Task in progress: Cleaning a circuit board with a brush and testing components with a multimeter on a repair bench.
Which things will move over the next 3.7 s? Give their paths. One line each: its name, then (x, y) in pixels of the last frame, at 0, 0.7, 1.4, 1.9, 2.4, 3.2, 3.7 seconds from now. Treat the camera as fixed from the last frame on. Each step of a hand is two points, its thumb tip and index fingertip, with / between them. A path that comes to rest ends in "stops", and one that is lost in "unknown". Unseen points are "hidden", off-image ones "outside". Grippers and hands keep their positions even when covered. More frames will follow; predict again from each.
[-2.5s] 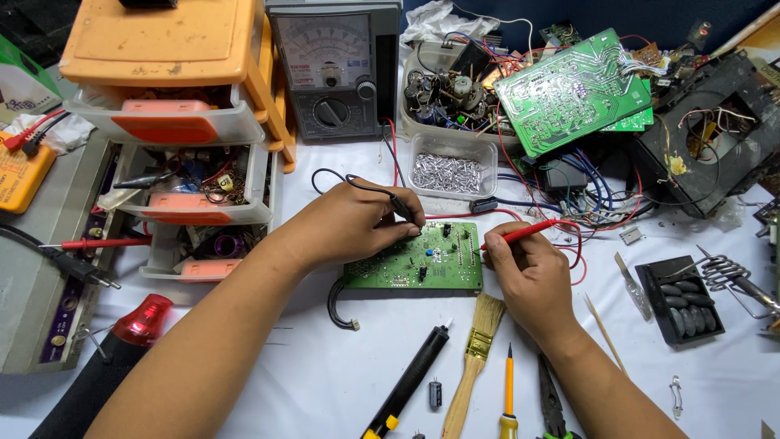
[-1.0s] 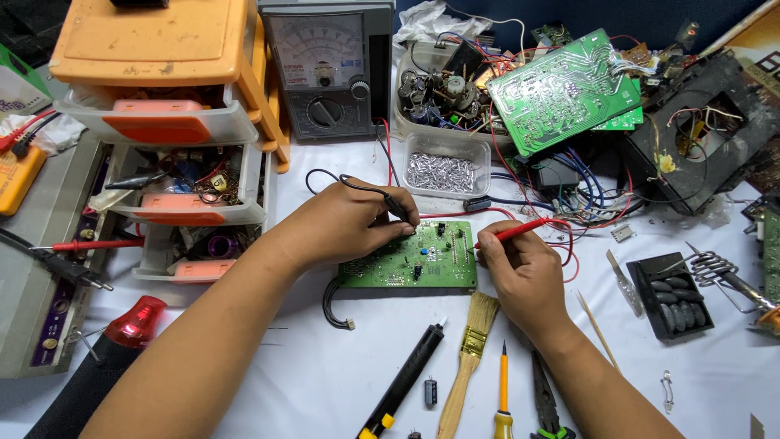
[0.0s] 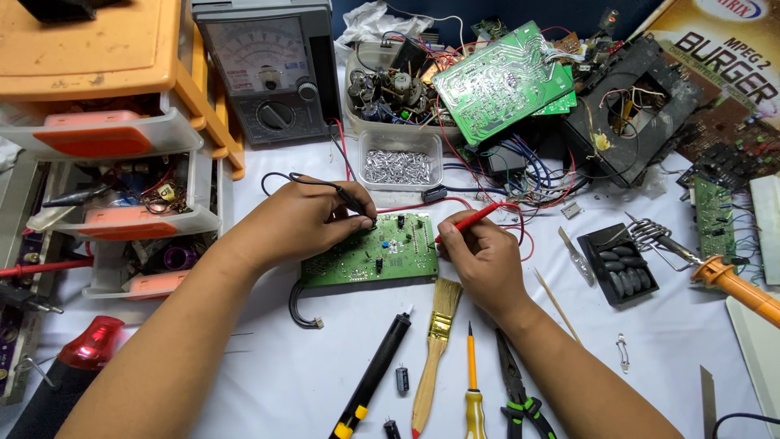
left hand: (365, 222)/(374, 211) (367, 222)/(371, 209) (367, 223)/(364, 223) (367, 222)/(364, 222) (365, 221)/(368, 219) (366, 221)/(373, 212) (369, 221)/(376, 211)

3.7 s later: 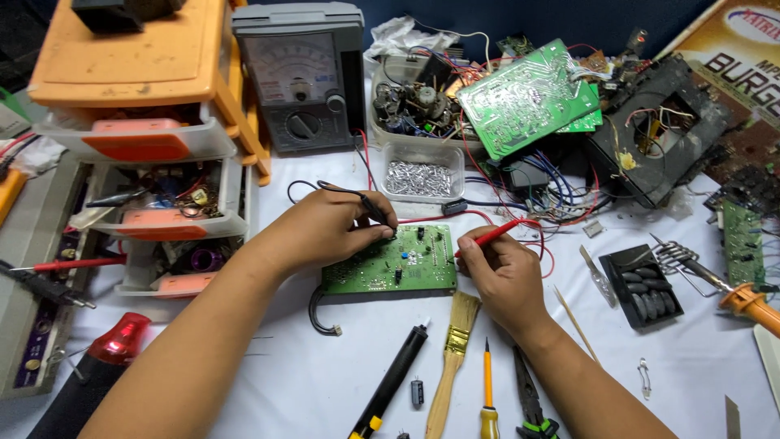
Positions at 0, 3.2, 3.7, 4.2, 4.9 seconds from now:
red multimeter probe: (489, 237) (478, 301) (478, 301) (478, 301) (538, 231)
black multimeter probe: (374, 211) (342, 199) (342, 199) (342, 199) (350, 200)

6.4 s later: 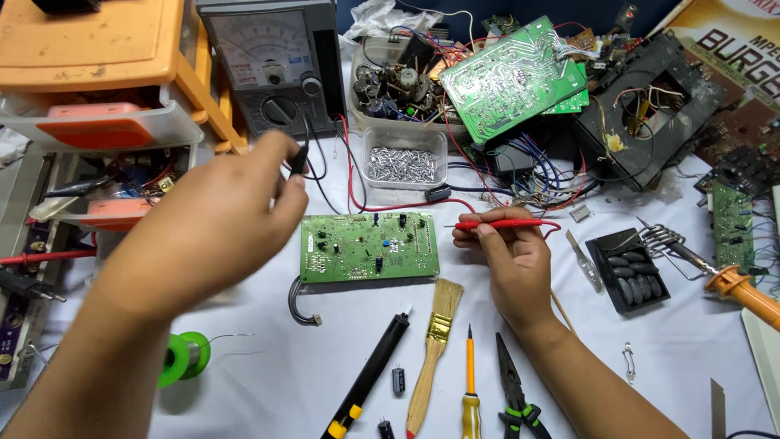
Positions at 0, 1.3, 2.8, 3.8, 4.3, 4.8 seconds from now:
red multimeter probe: (497, 224) (481, 230) (483, 234) stops
black multimeter probe: (299, 161) (406, 222) (394, 228) stops
left hand: (295, 184)/(285, 180) (421, 239)/(425, 232) (411, 243)/(415, 239) (412, 244)/(407, 237) (408, 242)/(412, 237) (408, 240)/(413, 236)
right hand: (485, 226)/(482, 220) (467, 237)/(468, 229) (467, 240)/(469, 232) (457, 245)/(460, 238) stops

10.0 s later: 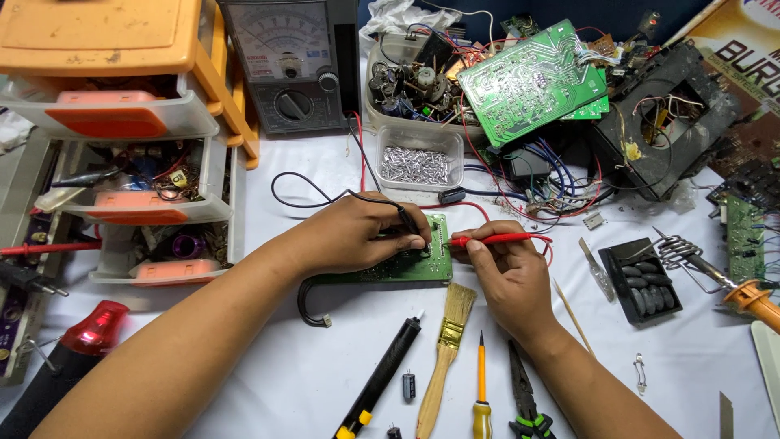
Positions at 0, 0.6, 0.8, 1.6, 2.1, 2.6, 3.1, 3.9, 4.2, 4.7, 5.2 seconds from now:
black multimeter probe: (408, 223) (410, 222) (409, 222) (410, 223) (410, 223) (409, 221) (409, 221) (410, 221) (409, 220) (408, 215) (401, 195)
left hand: (421, 244)/(425, 240) (423, 244)/(426, 240) (423, 245)/(427, 239) (422, 246)/(425, 239) (426, 243)/(427, 239) (422, 243)/(426, 239) (422, 245)/(425, 238) (422, 242)/(425, 238) (422, 243)/(425, 238) (424, 235)/(429, 233) (415, 207)/(419, 205)

